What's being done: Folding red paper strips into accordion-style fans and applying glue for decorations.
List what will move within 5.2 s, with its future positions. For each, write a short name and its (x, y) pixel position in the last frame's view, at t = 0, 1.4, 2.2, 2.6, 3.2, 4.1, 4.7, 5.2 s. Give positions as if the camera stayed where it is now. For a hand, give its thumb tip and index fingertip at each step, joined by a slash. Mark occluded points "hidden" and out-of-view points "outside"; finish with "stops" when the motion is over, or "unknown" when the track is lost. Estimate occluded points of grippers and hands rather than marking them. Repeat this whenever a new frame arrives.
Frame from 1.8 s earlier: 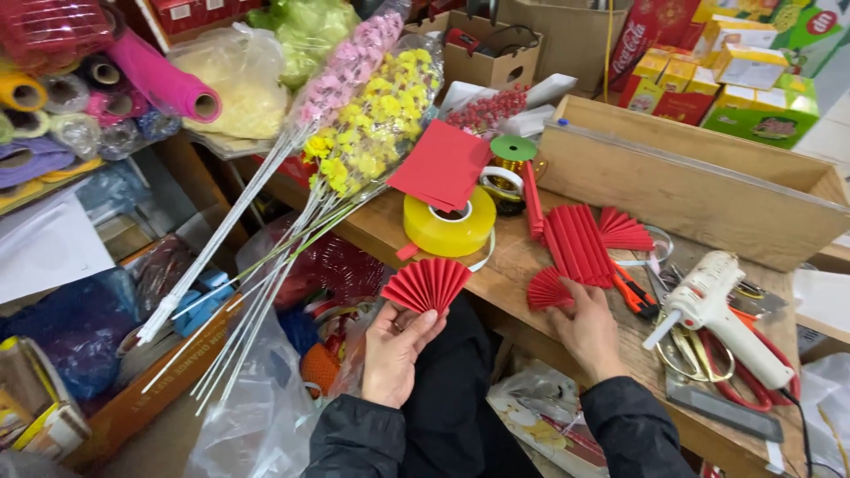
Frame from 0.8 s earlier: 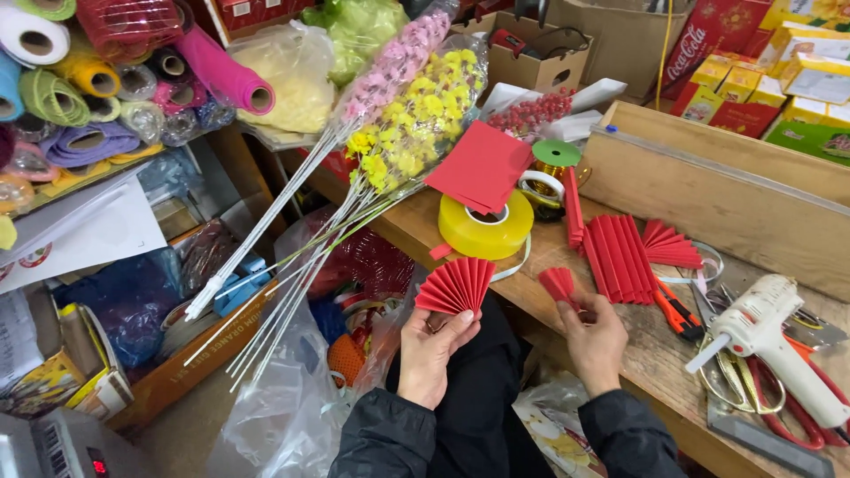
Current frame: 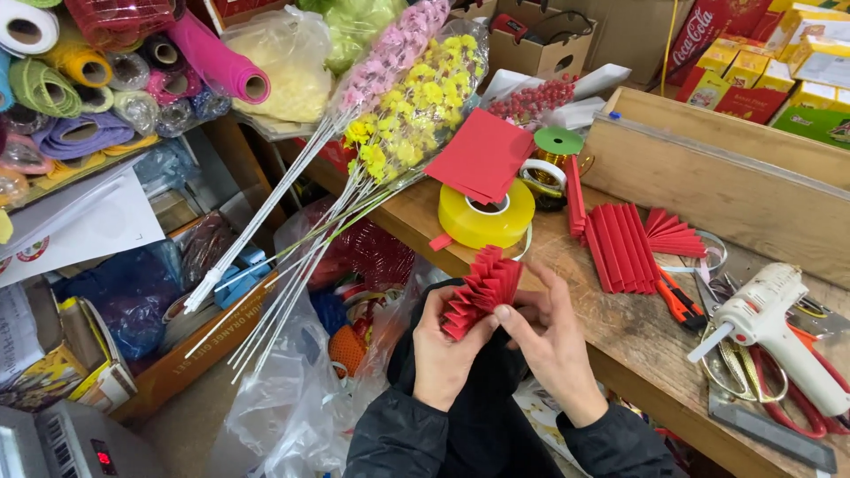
red pleated paper fan: (467, 304) (459, 281) (451, 284) (466, 288) (479, 295) (500, 266) (504, 265) (521, 251)
red pleated paper fan: (495, 278) (515, 337) (503, 345) (515, 347) (526, 355) (539, 329) (540, 328) (548, 318)
left hand: (499, 317)/(469, 294) (477, 306)/(470, 292) (480, 315)/(465, 299) (489, 326)/(473, 306) (503, 338)/(485, 299) (477, 305)/(476, 294) (487, 315)/(461, 279) (520, 348)/(463, 268)
right hand: (500, 309)/(523, 267) (517, 324)/(530, 281) (524, 326)/(521, 299) (542, 311)/(537, 289) (515, 288)/(510, 276) (555, 268)/(556, 262) (559, 268)/(564, 242) (580, 263)/(587, 238)

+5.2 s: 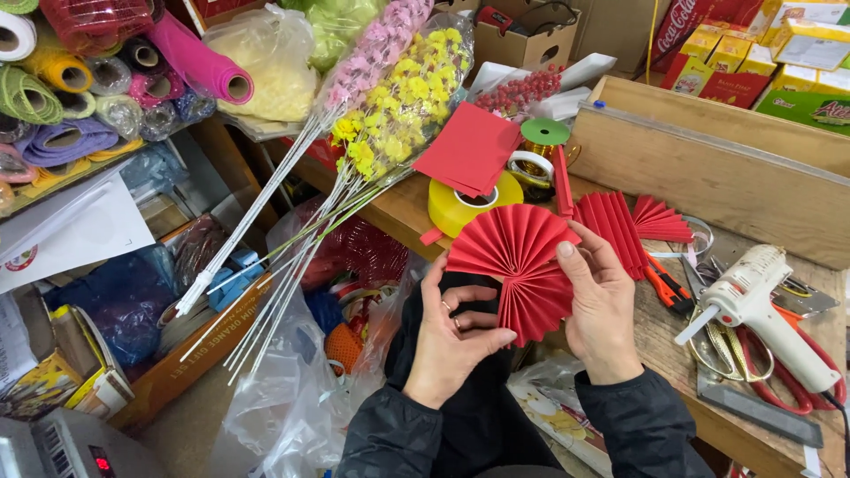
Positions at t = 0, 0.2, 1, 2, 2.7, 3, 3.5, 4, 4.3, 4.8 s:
red pleated paper fan: (506, 239) (512, 236) (507, 239) (480, 273) (504, 256) (510, 301) (472, 371) (458, 359) (463, 361) (464, 363)
red pleated paper fan: (535, 304) (531, 304) (521, 307) (382, 245) (473, 326) (478, 364) (466, 449) (469, 436) stops
left hand: (508, 334)/(451, 258) (492, 325)/(460, 271) (473, 301)/(456, 284) (357, 272)/(361, 265) (435, 306)/(433, 264) (440, 343)/(431, 296) (428, 438)/(405, 384) (430, 428)/(403, 351) (430, 423)/(414, 355) (432, 435)/(413, 359)
right hand: (564, 249)/(571, 225) (573, 251)/(579, 228) (572, 258)/(576, 244) (499, 292)/(496, 265) (555, 274)/(543, 261) (565, 319)/(555, 299) (525, 374)/(512, 354) (502, 358)/(487, 333) (506, 391)/(506, 328) (524, 451)/(508, 357)

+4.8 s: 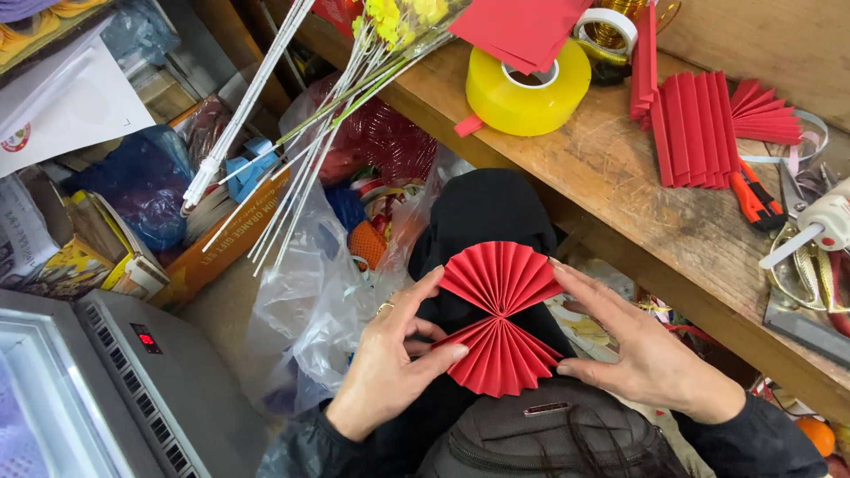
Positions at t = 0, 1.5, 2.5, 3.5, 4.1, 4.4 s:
red pleated paper fan: (501, 275) (509, 284) (496, 277) (489, 277) (487, 277) (487, 255)
red pleated paper fan: (501, 357) (497, 360) (496, 357) (492, 357) (490, 358) (491, 336)
left hand: (459, 350)/(441, 268) (451, 382)/(449, 269) (453, 378)/(437, 265) (430, 347)/(430, 312) (427, 330)/(428, 318) (426, 308)/(426, 301)
right hand: (560, 370)/(554, 270) (559, 317)/(558, 269) (560, 364)/(542, 294) (560, 332)/(557, 305) (560, 320)/(558, 306) (565, 291)/(560, 282)

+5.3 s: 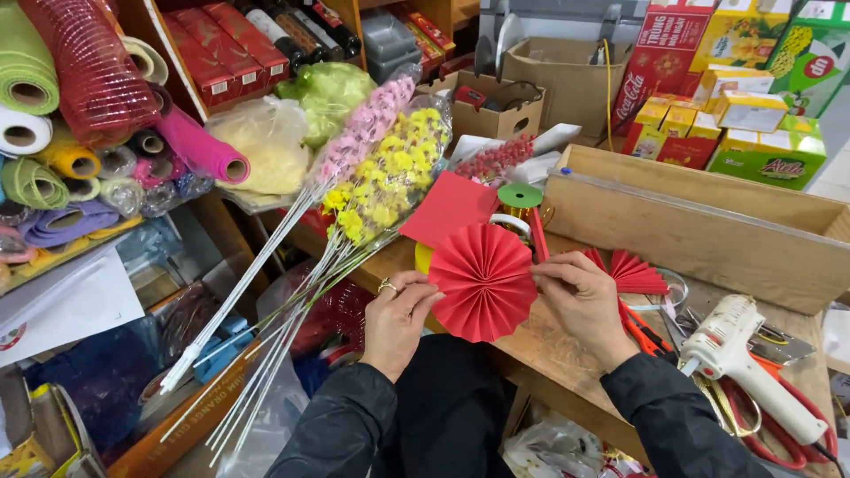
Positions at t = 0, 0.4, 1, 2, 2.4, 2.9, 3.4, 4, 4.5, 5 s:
red pleated paper fan: (481, 254) (467, 271) (463, 424) (499, 474) (526, 464) (517, 435) (531, 389) (561, 387) (575, 382) (550, 358)
red pleated paper fan: (483, 312) (468, 332) outside outside outside (440, 442) (488, 360) (524, 369) (542, 356) (528, 332)
small red paper scrap: (417, 301) (417, 301) (417, 301) (417, 301) (417, 301) (417, 301) (417, 301) (421, 294) (389, 271) (513, 340)
left hand: (442, 293)/(436, 293) (425, 309)/(421, 306) (408, 454)/(403, 419) (399, 459)/(409, 443) (400, 477)/(392, 447) (464, 412)/(458, 382) (520, 393)/(493, 333) (413, 288)/(402, 296) (376, 276)/(372, 272) (514, 344)/(503, 343)
right hand: (537, 277)/(530, 271) (526, 302)/(521, 286) (498, 433)/(490, 386) (480, 477)/(465, 436) (522, 459)/(513, 438) (502, 433)/(490, 394) (526, 368)/(517, 356) (566, 362)/(534, 361) (584, 358)/(555, 352) (567, 336)/(534, 330)

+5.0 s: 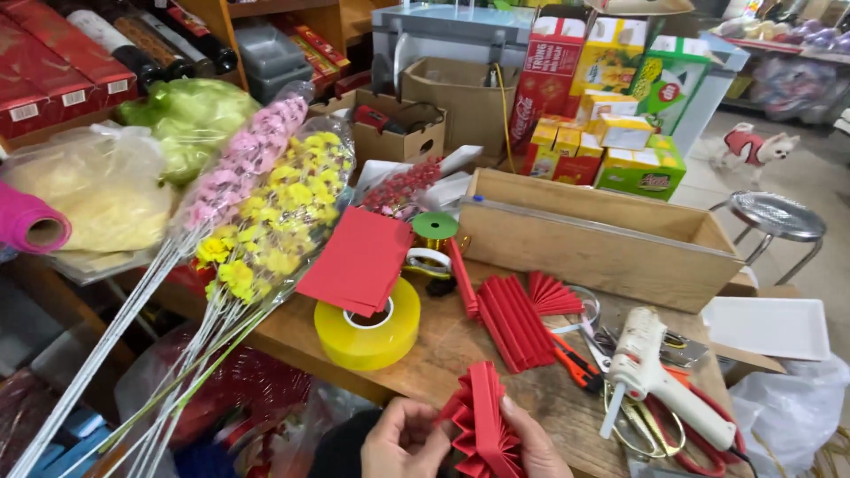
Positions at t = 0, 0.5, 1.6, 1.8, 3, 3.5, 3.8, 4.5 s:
red pleated paper fan: (489, 420) (521, 414) (315, 466) outside outside outside outside hidden
red pleated paper fan: (467, 422) (494, 417) outside outside outside outside outside hidden
left hand: (451, 420)/(438, 421) (446, 413)/(445, 398) outside outside outside outside outside outside
right hand: (505, 398)/(468, 392) (529, 388)/(491, 398) (298, 440)/(283, 423) (276, 458)/(265, 440) outside outside outside (463, 394)/(457, 383)

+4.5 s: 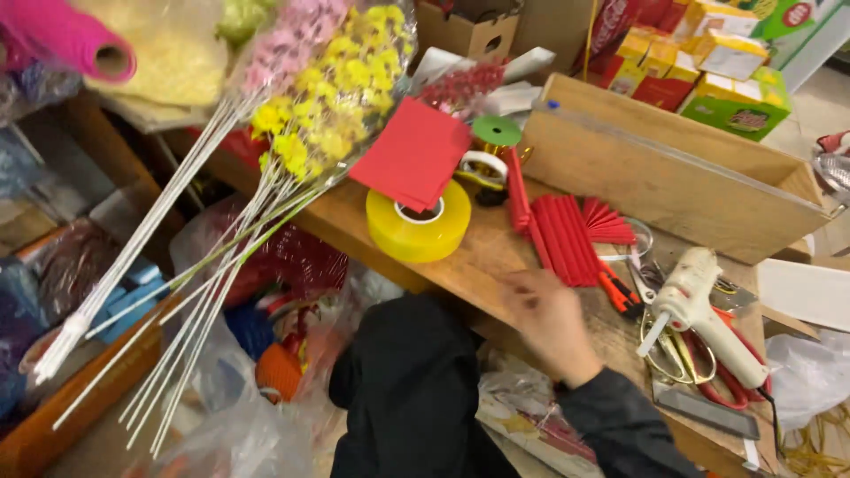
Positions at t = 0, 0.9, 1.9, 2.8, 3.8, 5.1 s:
red accordion-folded paper strip: (554, 240) (554, 240) (549, 240) (501, 276) (566, 290) (544, 313)
left hand: (212, 462)/(243, 434) (515, 280)/(510, 275) (512, 281)/(509, 275) (520, 274)/(524, 261) (528, 276)/(543, 282) (543, 314)/(540, 306)
right hand: (506, 295)/(502, 285) (584, 238)/(589, 235) (555, 238)/(565, 251) (522, 303)/(518, 296) (573, 330)/(567, 320) (550, 317)/(555, 310)

